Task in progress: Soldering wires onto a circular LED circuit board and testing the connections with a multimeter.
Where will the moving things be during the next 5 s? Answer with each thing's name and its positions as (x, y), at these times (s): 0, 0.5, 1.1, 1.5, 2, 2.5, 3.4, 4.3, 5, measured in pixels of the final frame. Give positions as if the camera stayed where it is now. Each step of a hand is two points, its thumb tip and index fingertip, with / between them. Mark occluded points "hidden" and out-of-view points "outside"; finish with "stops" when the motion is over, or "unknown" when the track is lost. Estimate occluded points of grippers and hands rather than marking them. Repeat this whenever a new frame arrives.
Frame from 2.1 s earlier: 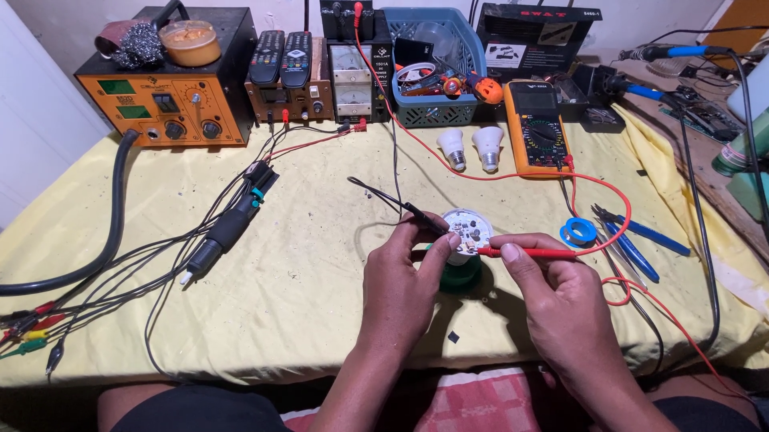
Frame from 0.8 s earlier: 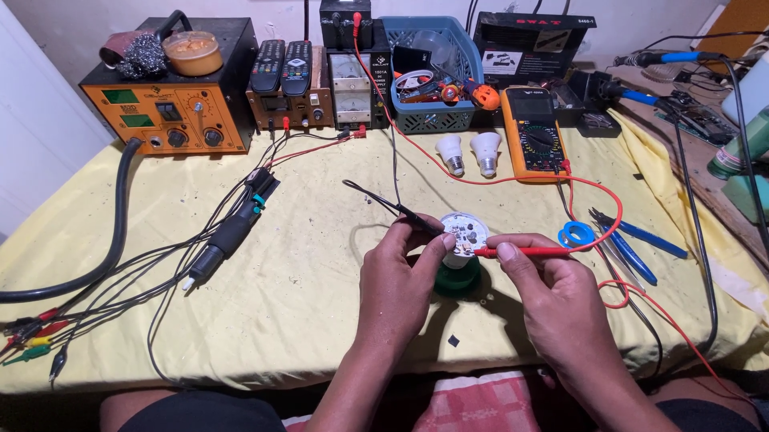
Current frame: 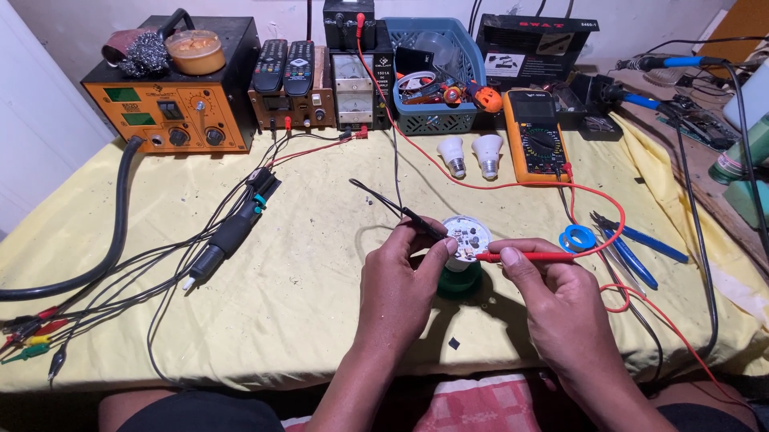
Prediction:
red test probe: (525, 257) (525, 257) (525, 257) (545, 224) (505, 165) (500, 150) (409, 217) (419, 222) (422, 222)
black test probe: (423, 223) (423, 223) (424, 221) (405, 192) (439, 209) (487, 218) (539, 233) (531, 251) (531, 255)
left hand: (450, 242)/(448, 238) (450, 242)/(447, 237) (451, 242)/(447, 238) (424, 205)/(429, 187) (470, 213)/(478, 189) (474, 204)/(465, 193) (445, 230)/(436, 230) (448, 236)/(443, 240) (452, 237)/(445, 238)
right hand: (506, 251)/(488, 251) (506, 250)/(487, 252) (506, 251)/(487, 256) (534, 219)/(532, 219) (491, 161)/(463, 174) (470, 166)/(460, 176) (540, 216)/(535, 217) (510, 249)/(499, 244) (509, 255)/(497, 247)

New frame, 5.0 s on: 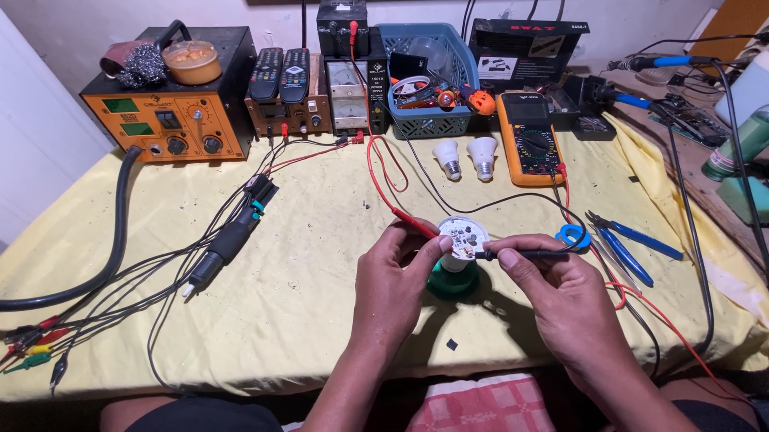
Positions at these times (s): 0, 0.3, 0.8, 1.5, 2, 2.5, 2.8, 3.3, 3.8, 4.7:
black test probe: (525, 254) (525, 254) (523, 254) (524, 254) (523, 254) (523, 254) (523, 254) (523, 254) (523, 253) (538, 243)
right hand: (503, 255)/(491, 247) (502, 254)/(491, 248) (500, 254)/(489, 247) (501, 252)/(491, 249) (501, 252)/(491, 249) (500, 251)/(490, 247) (500, 252)/(490, 246) (501, 251)/(491, 247) (501, 252)/(494, 248) (516, 243)/(509, 230)

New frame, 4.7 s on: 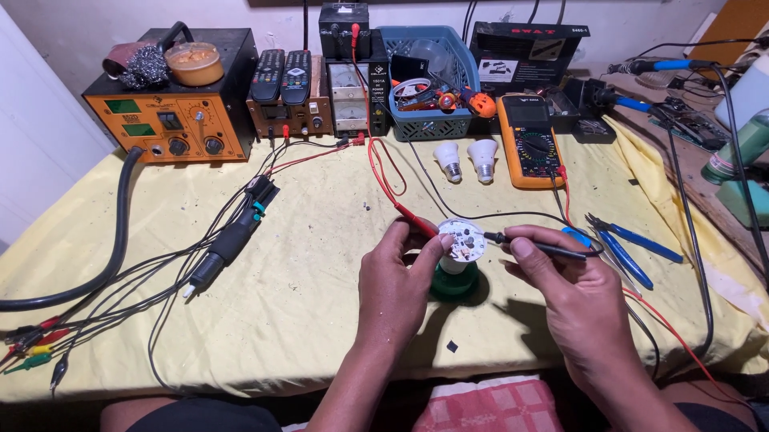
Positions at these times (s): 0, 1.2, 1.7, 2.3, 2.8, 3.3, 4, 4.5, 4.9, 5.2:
black test probe: (538, 245) (561, 217) (560, 220) (522, 236) (529, 226) (536, 222) (529, 247) stops
right hand: (517, 245)/(509, 232) (553, 199)/(539, 247) (550, 218)/(529, 210) (503, 230)/(493, 219) (512, 219)/(500, 208) (523, 214)/(506, 209) (514, 241)/(496, 239) stops

